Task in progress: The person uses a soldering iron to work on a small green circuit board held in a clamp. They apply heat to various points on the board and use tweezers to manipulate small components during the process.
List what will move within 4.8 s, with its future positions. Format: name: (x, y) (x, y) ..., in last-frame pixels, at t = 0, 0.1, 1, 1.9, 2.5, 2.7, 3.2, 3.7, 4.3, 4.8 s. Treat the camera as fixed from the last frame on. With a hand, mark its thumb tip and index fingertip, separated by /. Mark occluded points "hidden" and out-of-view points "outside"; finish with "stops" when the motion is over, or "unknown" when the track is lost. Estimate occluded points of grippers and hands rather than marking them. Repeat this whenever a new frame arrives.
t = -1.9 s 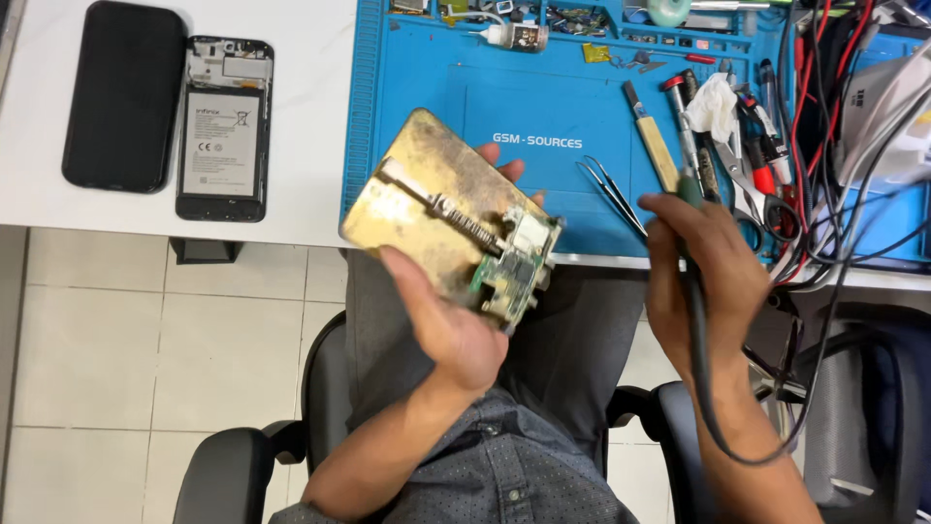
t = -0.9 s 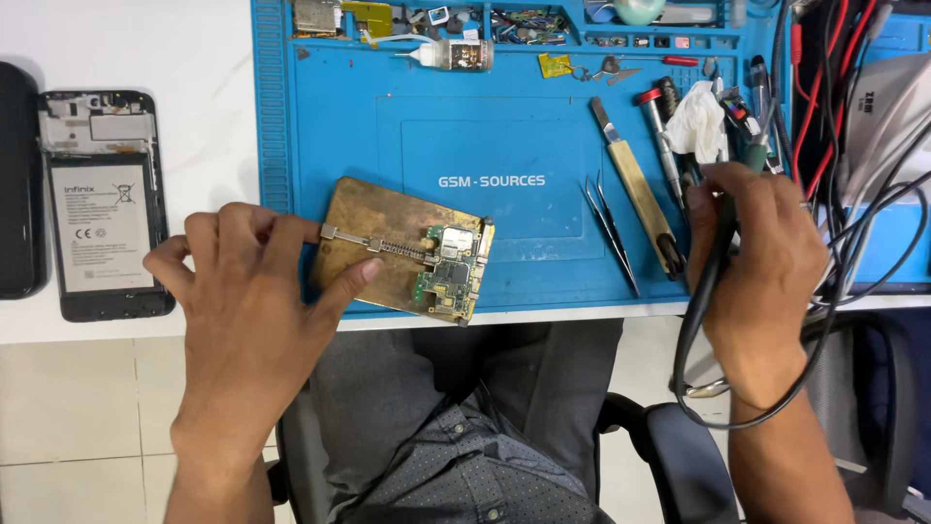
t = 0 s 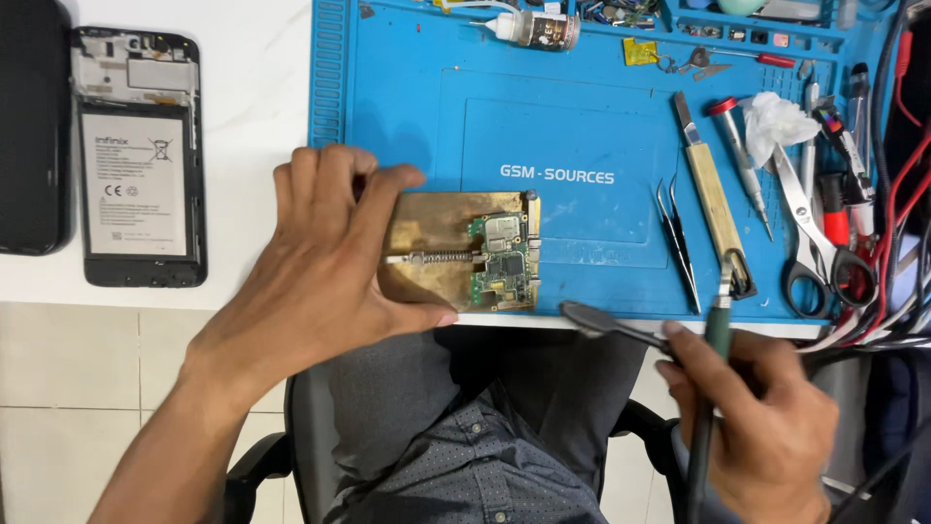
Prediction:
brass clamp with green circuit board: (444, 252) (441, 253) (436, 258) (440, 256) (472, 241) (485, 238) stops
green-handled soldering iron: (716, 342) (676, 333) (659, 339) (722, 305) (763, 283) (642, 351) (640, 347) (643, 351) (638, 347) (635, 347)
yellow utility knife: (711, 196) (711, 196) (711, 196) (711, 196) (701, 303) (592, 357) (590, 354) stops
dark flat metal tool: (618, 327) (587, 319) (573, 323) hidden hidden hidden hidden hidden hidden hidden
left hand: (453, 333)/(415, 184) (456, 333)/(408, 203) (467, 345)/(405, 213) (462, 336)/(403, 212) (525, 309)/(460, 211) (533, 300)/(478, 212) (534, 297)/(484, 218) stops
right hand: (671, 370)/(682, 332) (646, 356)/(650, 322) (624, 335)/(634, 326) unknown

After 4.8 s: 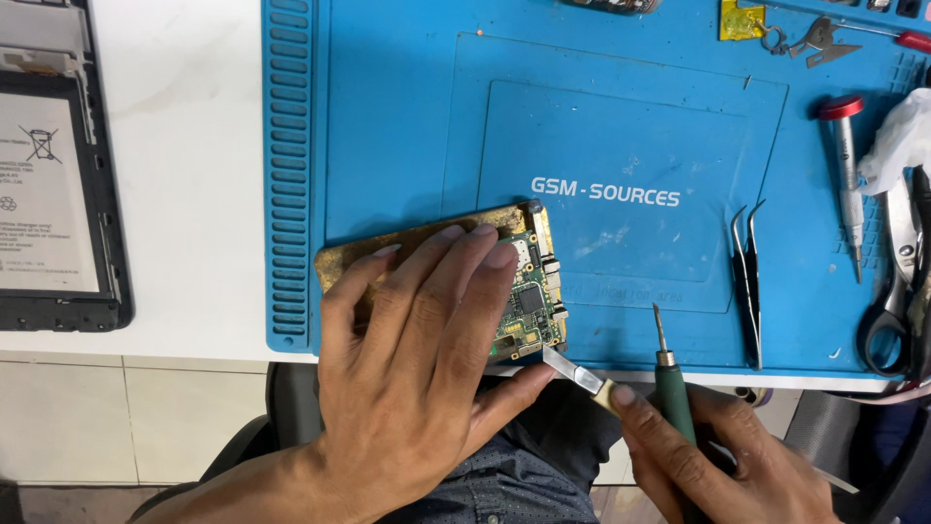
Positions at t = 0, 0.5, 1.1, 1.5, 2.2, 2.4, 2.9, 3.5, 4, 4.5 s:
brass clamp with green circuit board: (515, 291) (517, 289) (517, 290) (516, 291) (517, 290) (517, 290) (515, 291) (516, 289) (489, 288) (436, 306)
green-handled soldering iron: (672, 397) (674, 405) (668, 402) (661, 399) (661, 398) (653, 394) (659, 396) (664, 398) (682, 397) outside
yellow utility knife: (610, 397) (608, 399) (610, 402) (610, 404) (611, 403) (610, 406) (613, 403) (620, 414) (628, 406) (856, 274)
left hand: (568, 371)/(509, 269) (566, 371)/(506, 269) (577, 385)/(508, 267) (582, 385)/(509, 268) (585, 384)/(510, 265) (582, 385)/(512, 265) (586, 383)/(509, 264) (586, 388)/(510, 263) (534, 358)/(487, 259) (491, 406)/(424, 300)
right hand: (641, 438)/(627, 385) (641, 443)/(621, 384) (644, 431)/(630, 391) (654, 444)/(631, 395) (654, 433)/(633, 396) (646, 444)/(627, 394) (656, 433)/(635, 395) (654, 448)/(634, 395) (652, 437)/(648, 387) (860, 367)/(883, 339)

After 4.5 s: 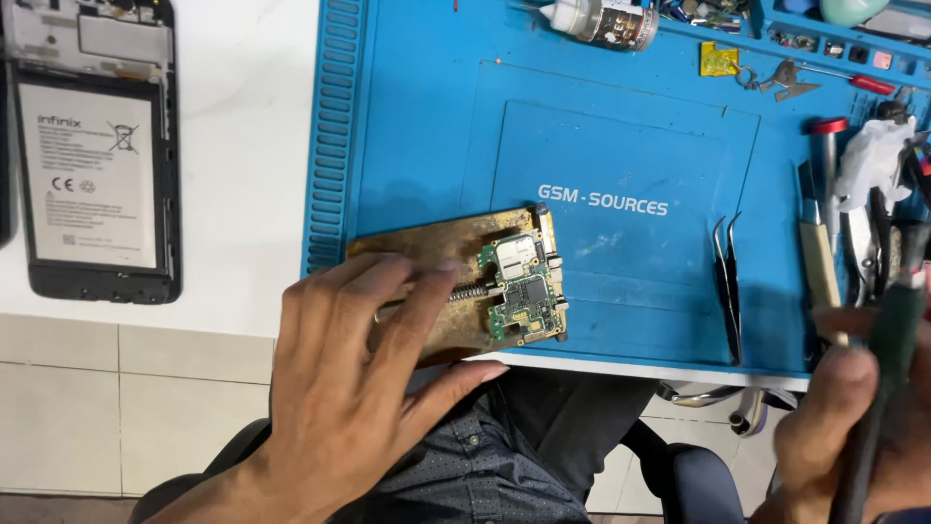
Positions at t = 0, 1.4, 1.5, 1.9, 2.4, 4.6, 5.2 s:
brass clamp with green circuit board: (458, 288) (521, 329) (515, 327) (528, 315) (527, 313) (496, 338) (515, 330)
green-handled soldering iron: (896, 327) (626, 390) (625, 391) (619, 395) (609, 391) (663, 410) (650, 413)
left hand: (503, 379)/(449, 281) (558, 429)/(511, 306) (550, 427)/(494, 266) (542, 389)/(504, 220) (547, 384)/(502, 218) unknown
right hand: (825, 355)/(846, 334) (619, 399)/(630, 374) (616, 399)/(629, 374) (607, 419)/(622, 386) (595, 413)/(617, 382) (647, 418)/(651, 390) (626, 417)/(635, 390)

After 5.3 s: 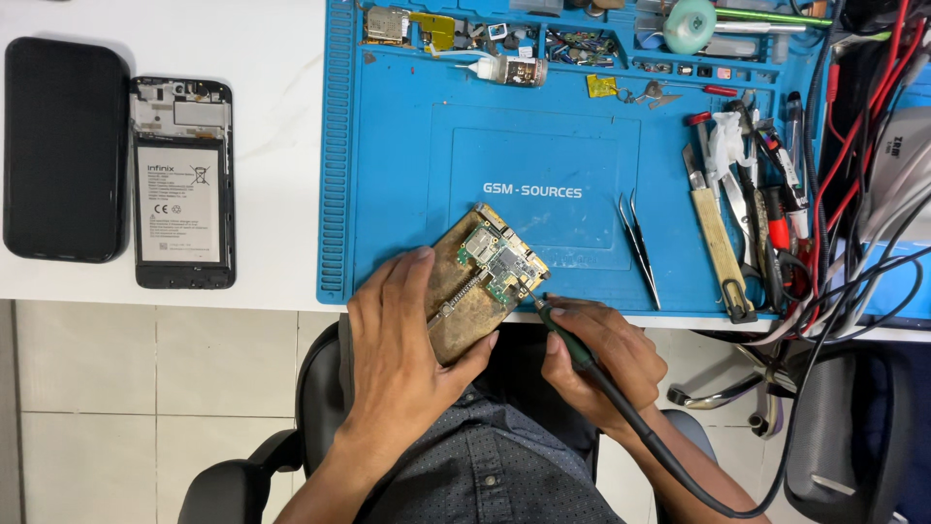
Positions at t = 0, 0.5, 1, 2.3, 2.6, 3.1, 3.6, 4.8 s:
green-handled soldering iron: (569, 339) (560, 337) (556, 336) (560, 342) (572, 340) (565, 340) (572, 339) (739, 340)
right hand: (551, 345)/(558, 324) (546, 345)/(552, 326) (542, 345)/(550, 325) (547, 349)/(554, 329) (558, 344)/(564, 328) (553, 345)/(558, 328) (558, 343)/(564, 326) (730, 353)/(761, 344)

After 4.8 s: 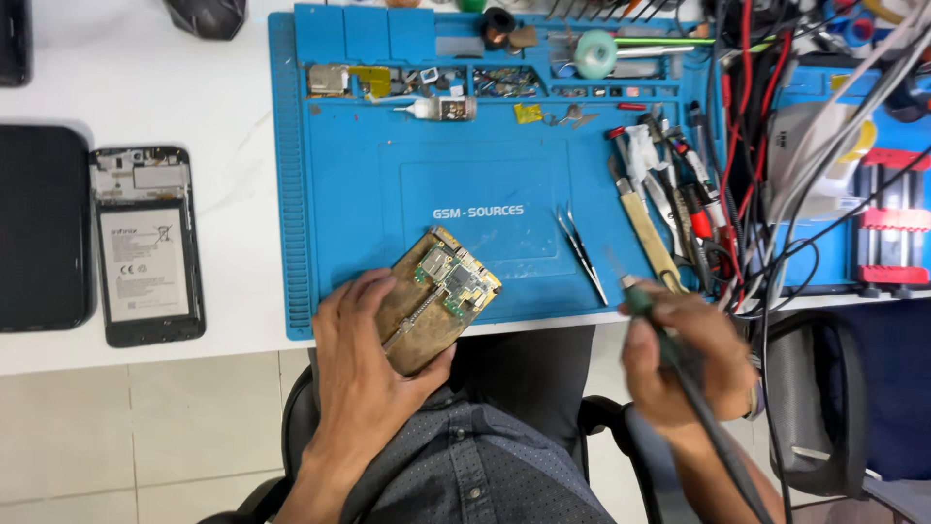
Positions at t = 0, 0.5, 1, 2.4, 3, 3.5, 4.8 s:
brass clamp with green circuit board: (428, 301) (423, 300) (421, 305) (426, 300) (430, 284) (417, 276) (419, 295)
green-handled soldering iron: (652, 320) hidden hidden (512, 347) (537, 335) (507, 296) (504, 345)
left hand: (449, 356)/(393, 290) (438, 364)/(395, 284) (440, 359)/(399, 295) (445, 350)/(397, 297) (447, 333)/(402, 276) (392, 291)/(392, 261) (441, 346)/(394, 280)

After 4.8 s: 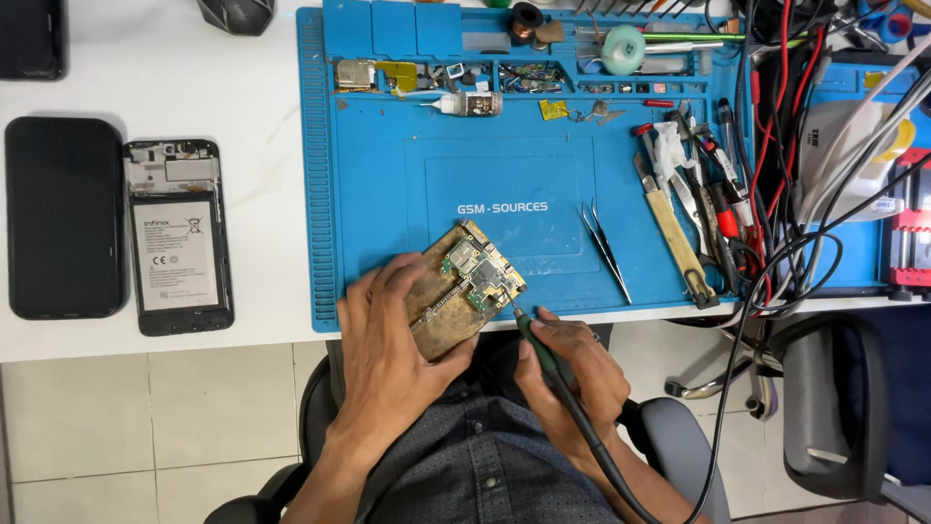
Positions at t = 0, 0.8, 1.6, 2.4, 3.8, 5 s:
green-handled soldering iron: (538, 346) (543, 348) (552, 345) (552, 343) (570, 326) (565, 346)
left hand: (471, 345)/(427, 277) (472, 343)/(426, 278) (471, 346)/(425, 279) (471, 344)/(424, 279) (456, 345)/(457, 280) (457, 344)/(456, 280)
right hand: (523, 364)/(532, 344) (528, 363)/(538, 343) (541, 354)/(544, 339) (541, 354)/(544, 339) (557, 338)/(564, 320) (552, 354)/(556, 337)

